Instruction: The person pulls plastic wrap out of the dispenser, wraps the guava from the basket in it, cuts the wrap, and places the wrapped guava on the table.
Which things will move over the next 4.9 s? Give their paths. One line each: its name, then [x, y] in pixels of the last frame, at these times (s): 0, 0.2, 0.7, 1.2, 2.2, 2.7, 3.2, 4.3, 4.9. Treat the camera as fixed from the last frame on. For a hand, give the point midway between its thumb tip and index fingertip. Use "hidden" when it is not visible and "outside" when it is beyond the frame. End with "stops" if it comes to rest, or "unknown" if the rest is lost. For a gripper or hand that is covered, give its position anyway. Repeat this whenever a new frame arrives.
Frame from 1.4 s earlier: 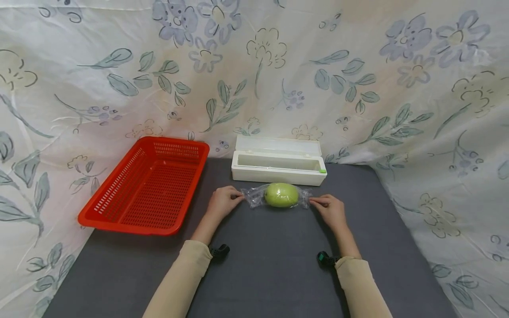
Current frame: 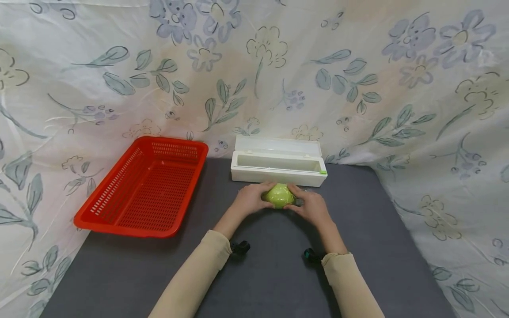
green guava in clear plastic wrap: [280, 196] [278, 204] [278, 205] [280, 205] [273, 202] stops
left hand: [278, 195] [277, 202] [271, 199] [271, 201] [270, 205] stops
right hand: [289, 198] [287, 205] [292, 201] [296, 204] [283, 203] [288, 208] [302, 216] [283, 201] [282, 200]

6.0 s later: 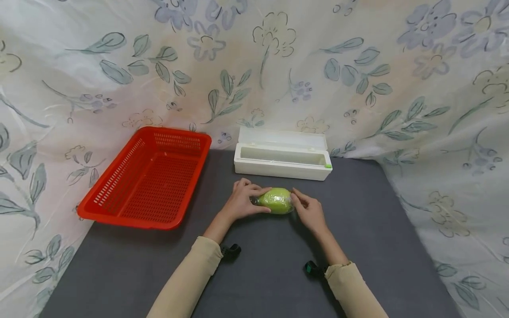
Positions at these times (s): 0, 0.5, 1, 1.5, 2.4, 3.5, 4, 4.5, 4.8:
left hand: [272, 200] [270, 201] [271, 202] [270, 200] [269, 200] [258, 203] [264, 203] stops
right hand: [292, 192] [290, 194] [290, 206] [288, 200] [297, 190] [282, 207] [278, 203] [290, 196] [303, 198]

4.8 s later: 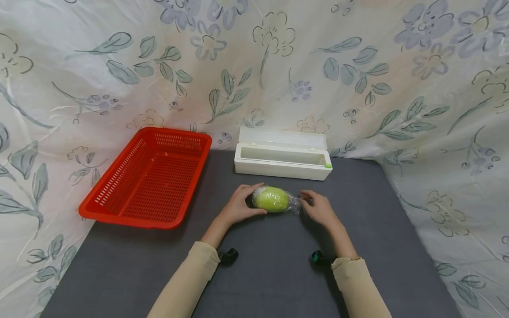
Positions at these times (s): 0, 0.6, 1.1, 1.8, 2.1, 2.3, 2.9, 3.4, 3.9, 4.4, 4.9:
right hand: [302, 196] [291, 197] [289, 205] [292, 196] [290, 198] [289, 199] [289, 200] [289, 197] [288, 196] [287, 198] [286, 204]

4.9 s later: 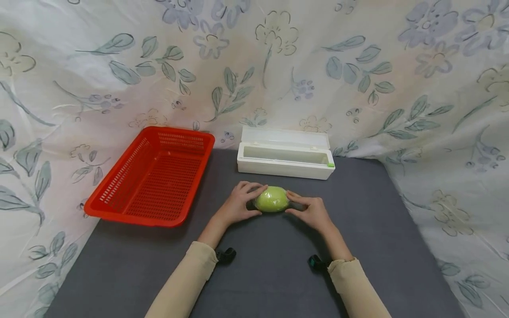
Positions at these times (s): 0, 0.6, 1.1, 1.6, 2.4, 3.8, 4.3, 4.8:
green guava in clear plastic wrap: [272, 199] [272, 198] [271, 201] [275, 204] [270, 203] [281, 200] [328, 199] [363, 202]
left hand: [266, 200] [264, 201] [265, 195] [266, 199] [266, 196] [277, 204] [323, 203] [360, 206]
right hand: [288, 204] [289, 200] [290, 203] [292, 199] [287, 196] [290, 205] [337, 205] [373, 208]

